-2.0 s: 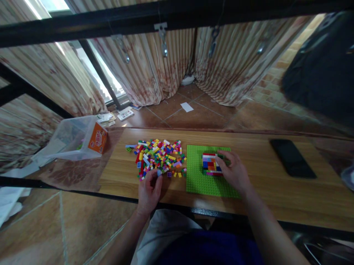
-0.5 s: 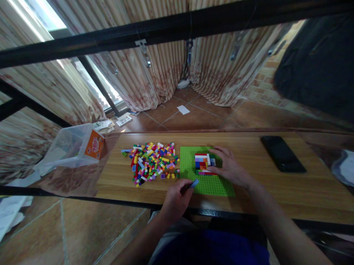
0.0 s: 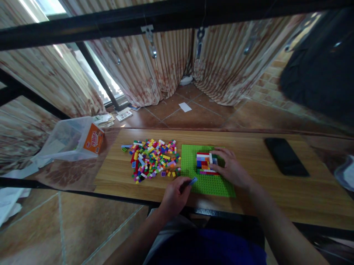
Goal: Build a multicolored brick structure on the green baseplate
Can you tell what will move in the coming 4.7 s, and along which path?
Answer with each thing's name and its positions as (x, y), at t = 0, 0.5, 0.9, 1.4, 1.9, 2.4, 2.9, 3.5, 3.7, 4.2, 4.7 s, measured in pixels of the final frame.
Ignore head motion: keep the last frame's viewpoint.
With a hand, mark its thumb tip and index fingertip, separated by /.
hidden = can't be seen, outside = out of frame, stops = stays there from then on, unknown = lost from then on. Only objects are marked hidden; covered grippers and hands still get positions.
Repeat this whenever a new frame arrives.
long white brick: (211, 158) (211, 164) (210, 164) (211, 168) (211, 168) (211, 167) (211, 167) (213, 167) (217, 165) (219, 161) (217, 159)
right hand: (210, 164)/(209, 154) (209, 171)/(210, 159) (210, 171)/(209, 159) (212, 175)/(210, 162) (212, 174)/(211, 161) (211, 174)/(210, 162) (212, 174)/(210, 161) (215, 175)/(213, 162) (217, 173)/(217, 162) (217, 167)/(218, 157) (216, 166)/(216, 155)

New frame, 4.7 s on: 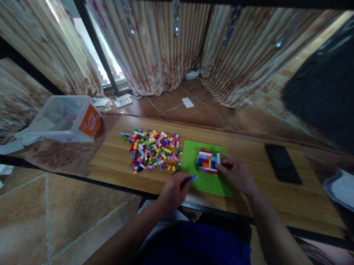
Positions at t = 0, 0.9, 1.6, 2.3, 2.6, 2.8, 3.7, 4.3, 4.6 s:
long light blue brick: (194, 178) (193, 178) (190, 187) (163, 185) (163, 168) (162, 167) (163, 167) stops
long white brick: (218, 158) (222, 160) (179, 158) stops
small purple square brick: (164, 166) (164, 166) (164, 166) (162, 166) (175, 163) (181, 161) (213, 152) stops
left hand: (190, 183)/(193, 180) (189, 182)/(193, 180) (190, 191)/(193, 190) (165, 186)/(168, 184) (161, 170)/(163, 167) stops
right hand: (217, 165)/(217, 154) (224, 164)/(222, 161) (183, 160)/(182, 158) (161, 168)/(161, 168) (210, 162)/(206, 158) (228, 161)/(225, 158) (215, 154)/(209, 151) (214, 155)/(208, 153) (214, 154)/(208, 153)

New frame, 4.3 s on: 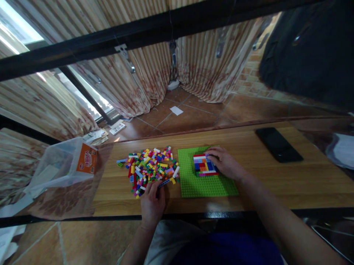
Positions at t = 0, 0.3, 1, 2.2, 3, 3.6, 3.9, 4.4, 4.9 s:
left hand: (162, 186)/(163, 182) (162, 186)/(164, 182) (164, 188)/(165, 184) (163, 189)/(165, 184) (163, 190)/(165, 185) (165, 191)/(167, 185) (166, 191)/(167, 185) (157, 191)/(160, 193) (155, 191)/(159, 196)
right hand: (208, 156)/(203, 156) (208, 156)/(204, 157) (196, 164)/(193, 160) (168, 168)/(165, 166) (169, 166)/(166, 166) (149, 172)/(146, 166) (151, 166)/(150, 166) (155, 187)/(153, 186) (154, 188)/(152, 189)

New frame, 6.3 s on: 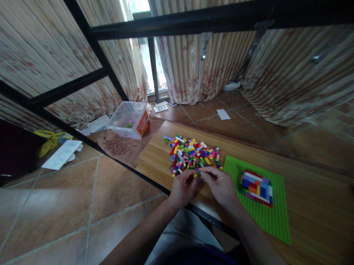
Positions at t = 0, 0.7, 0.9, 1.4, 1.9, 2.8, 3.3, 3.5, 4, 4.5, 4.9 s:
long light blue brick: hidden (202, 177) (202, 177) (202, 177) (202, 177) (202, 177) (202, 177) (202, 177) (202, 177) (204, 177) (219, 176)
light blue square brick: (173, 158) (173, 158) (173, 156) (194, 172) (231, 201) (274, 180) (272, 180) stops
left hand: (198, 178)/(200, 174) (167, 160)/(169, 155) (171, 161)/(175, 155) (171, 156)/(173, 153) (230, 201)/(227, 193) (237, 219)/(233, 214) (245, 224)/(240, 218) (246, 222)/(241, 217) (228, 213)/(226, 208) (202, 180)/(203, 178) (216, 179)/(218, 179)
right hand: (202, 172)/(198, 170) (222, 183)/(217, 179) (222, 187)/(217, 182) (223, 191)/(218, 186) (225, 206)/(222, 192) (273, 185)/(264, 178) (271, 182)/(263, 178) (270, 183)/(262, 179) (288, 186)/(278, 177) (300, 198)/(293, 194) (299, 197)/(291, 193)

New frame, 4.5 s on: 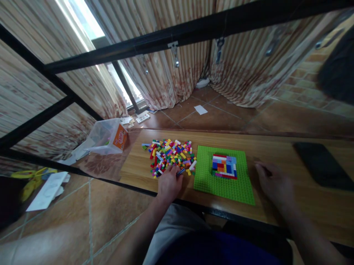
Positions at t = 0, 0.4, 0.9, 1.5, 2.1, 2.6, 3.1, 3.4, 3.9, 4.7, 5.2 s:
long light blue brick: (181, 172) (191, 167) (199, 175) hidden hidden (189, 174) stops
long white brick: (192, 166) (192, 166) (192, 166) (193, 164) (212, 164) (225, 160) (230, 163) (232, 164) (234, 165) hidden hidden
left hand: (180, 175)/(181, 173) (189, 170)/(191, 170) (196, 175)/(198, 175) (190, 170)/(189, 163) (204, 165)/(206, 164) (219, 162)/(220, 161) (229, 170)/(226, 170) (235, 173)/(229, 169) (237, 173)/(233, 163) (236, 170)/(237, 167) (237, 177)/(238, 166)

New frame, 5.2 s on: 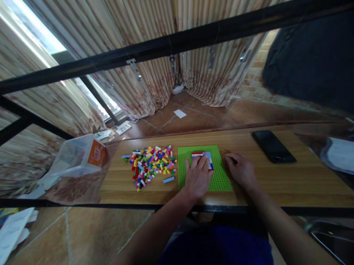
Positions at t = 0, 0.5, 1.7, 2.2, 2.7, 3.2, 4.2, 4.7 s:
left hand: (213, 172)/(213, 162) (183, 185)/(185, 176) (168, 173)/(169, 171) (166, 175)/(169, 171) (172, 173)/(173, 175) (185, 166)/(188, 166) (203, 158)/(207, 148) (202, 157)/(206, 147)

